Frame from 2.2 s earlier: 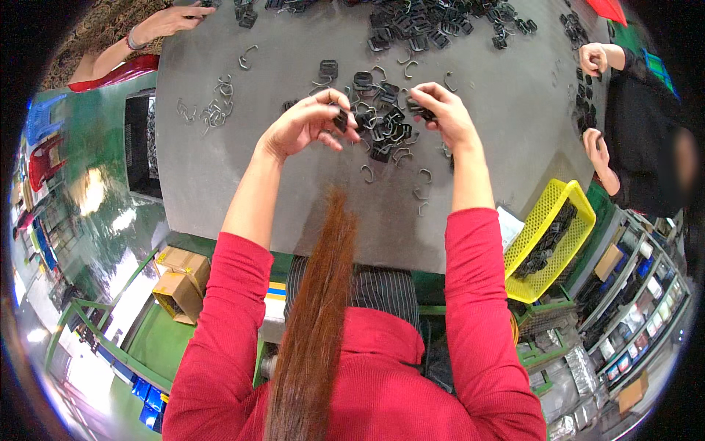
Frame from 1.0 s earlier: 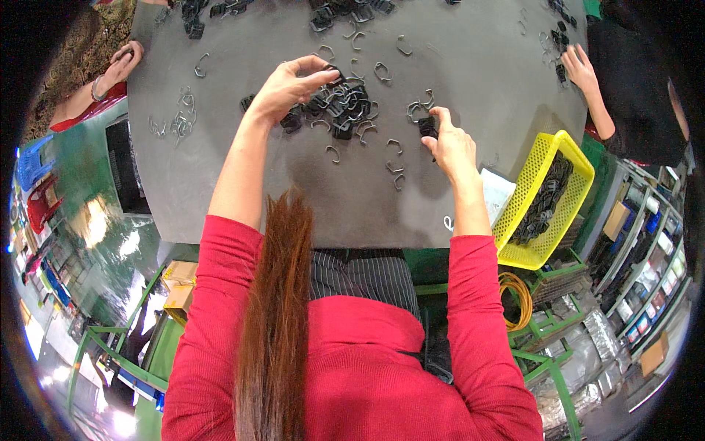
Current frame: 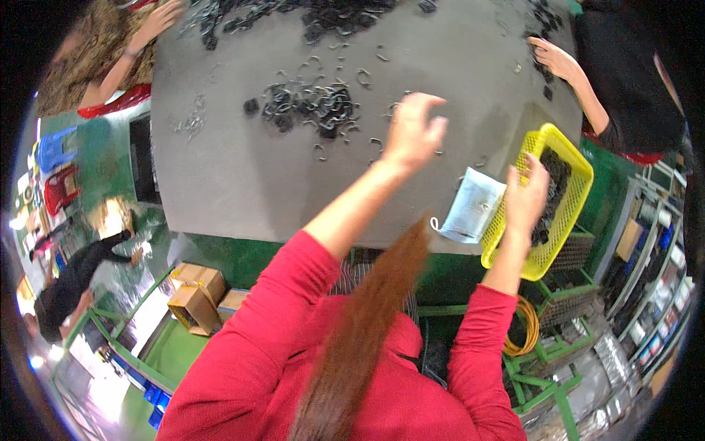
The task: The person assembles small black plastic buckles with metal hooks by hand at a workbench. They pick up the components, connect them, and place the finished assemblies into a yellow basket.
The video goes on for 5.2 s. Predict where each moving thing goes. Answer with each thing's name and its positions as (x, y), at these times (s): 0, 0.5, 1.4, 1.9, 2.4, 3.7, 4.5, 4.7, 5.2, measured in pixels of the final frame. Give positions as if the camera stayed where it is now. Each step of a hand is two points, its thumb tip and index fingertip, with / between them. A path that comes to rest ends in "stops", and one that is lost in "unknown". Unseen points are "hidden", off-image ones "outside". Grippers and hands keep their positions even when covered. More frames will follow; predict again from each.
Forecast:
handful of black buckles: hidden hidden (297, 83) (272, 84) (299, 108) hidden hidden (307, 81) (285, 85)
handful of black buckles: hidden hidden (365, 83) (344, 86) (392, 104) (373, 75) (380, 85) (381, 86) (416, 95)
left hand: (442, 123)/(439, 103) (271, 108)/(257, 97) (261, 111)/(254, 113) (269, 79)/(273, 84) (309, 114)/(296, 101) (282, 42)/(280, 51) (290, 70)/(287, 81) (318, 79)/(301, 80) (299, 74)/(303, 83)
right hand: (512, 170)/(528, 155) (300, 116)/(291, 80) (366, 79)/(365, 73) (342, 80)/(342, 78) (380, 108)/(383, 100) (379, 73)/(386, 82) (383, 85)/(403, 85) (371, 88)/(392, 87) (418, 84)/(413, 93)

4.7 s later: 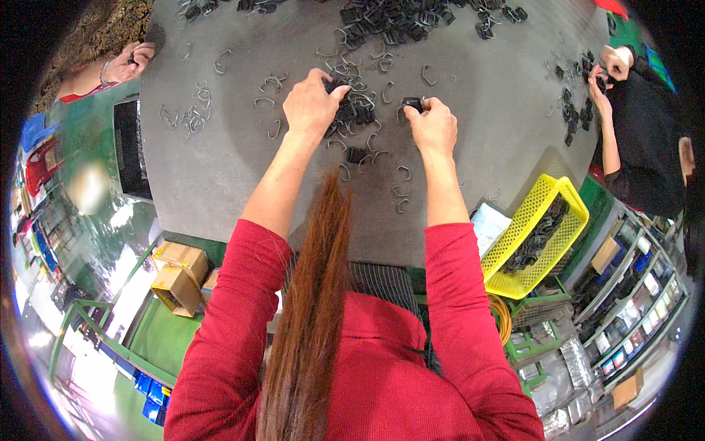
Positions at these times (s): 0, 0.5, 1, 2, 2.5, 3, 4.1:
handful of black buckles: (334, 87) (310, 90) (296, 114) (279, 145) (330, 125) (442, 178) hidden
handful of black buckles: (413, 106) (457, 136) (368, 117) (359, 154) (355, 161) (480, 203) hidden
left hand: (346, 87)/(324, 82) (328, 80)/(329, 89) (310, 104)/(316, 104) (284, 130)/(299, 127) (334, 128)/(324, 117) (444, 181)/(436, 174) (469, 198)/(499, 199)
right hand: (404, 107)/(423, 107) (463, 126)/(453, 131) (368, 128)/(374, 110) (361, 162)/(370, 145) (361, 155)/(364, 145) (478, 207)/(481, 205) (477, 225)/(499, 213)

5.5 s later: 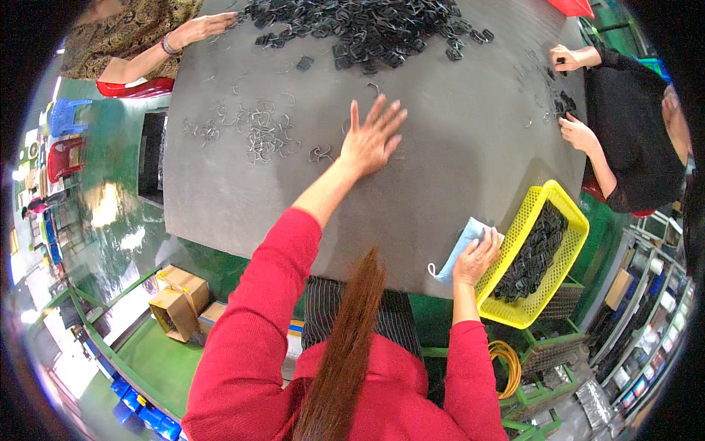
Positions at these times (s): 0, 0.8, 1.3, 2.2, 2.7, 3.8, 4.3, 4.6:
bunch of loose metal hooks: (264, 137) (264, 137) (174, 155) hidden hidden hidden hidden hidden
heap of black buckles and hooks: hidden hidden hidden (377, 49) (362, 49) (348, 153) stops
handful of black buckles: hidden hidden hidden hidden hidden (305, 203) (318, 196) (327, 199)
handful of black buckles: hidden hidden hidden hidden hidden hidden (408, 166) (428, 176)
left hand: (400, 141)/(405, 114) (309, 142)/(314, 119) (182, 136)/(177, 122) (225, 128)/(223, 108) (344, 30)/(336, 14) (291, 143)/(290, 128) (323, 199)/(321, 191) (329, 186)/(330, 187)
right hand: (476, 241)/(489, 229) (485, 238)/(494, 226) (436, 255)/(441, 250) (419, 151)/(432, 140) (375, 36)/(401, 21) (452, 199)/(453, 188) (402, 173)/(413, 158) (429, 173)/(433, 166)

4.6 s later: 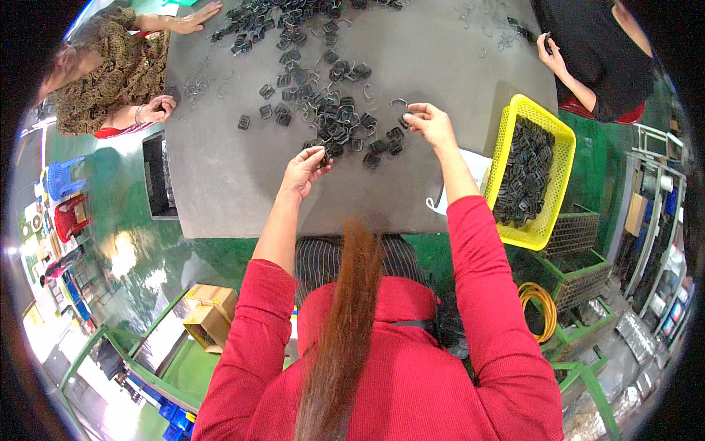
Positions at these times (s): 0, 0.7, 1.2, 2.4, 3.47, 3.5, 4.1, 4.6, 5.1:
handful of black buckles: (321, 160) (349, 107) (373, 123) (347, 76) (370, 103) (371, 103) (359, 155) (339, 172) (361, 143)
handful of black buckles: (405, 120) (438, 134) (442, 149) (365, 79) (444, 126) (442, 127) (396, 159) (378, 150) (375, 169)
left hand: (320, 150)/(322, 150) (374, 125)/(361, 115) (383, 122)/(378, 129) (349, 85)/(342, 82) (373, 103)/(361, 97) (376, 105)/(363, 97) (368, 145)/(361, 145) (341, 146)/(355, 160) (365, 152)/(360, 138)
right hand: (405, 117)/(408, 111) (442, 133)/(442, 128) (443, 148)/(455, 144) (377, 80)/(375, 69) (446, 110)/(438, 111) (443, 113)/(436, 114) (395, 168)/(397, 153) (381, 154)/(382, 136) (377, 179)/(382, 162)

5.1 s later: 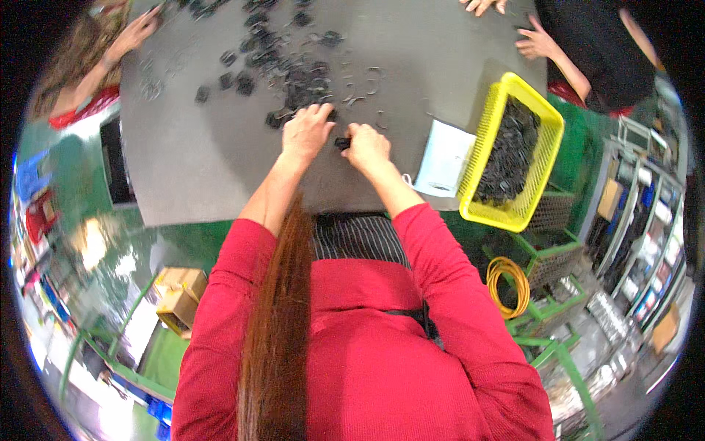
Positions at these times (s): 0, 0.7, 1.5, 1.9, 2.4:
handful of black buckles: (344, 142) (521, 157) hidden hidden hidden
black plastic buckle: hidden hidden (274, 106) (249, 106) (233, 83)
black plastic buckle: hidden hidden (326, 80) (366, 95) (330, 84)
left hand: (333, 124)/(328, 109) (480, 138)/(474, 110) (271, 97)/(275, 99) (241, 104)/(244, 107) (235, 83)/(223, 89)
right hand: (346, 153)/(352, 135) (513, 161)/(534, 148) (324, 85)/(325, 69) (371, 94)/(374, 79) (330, 80)/(334, 63)

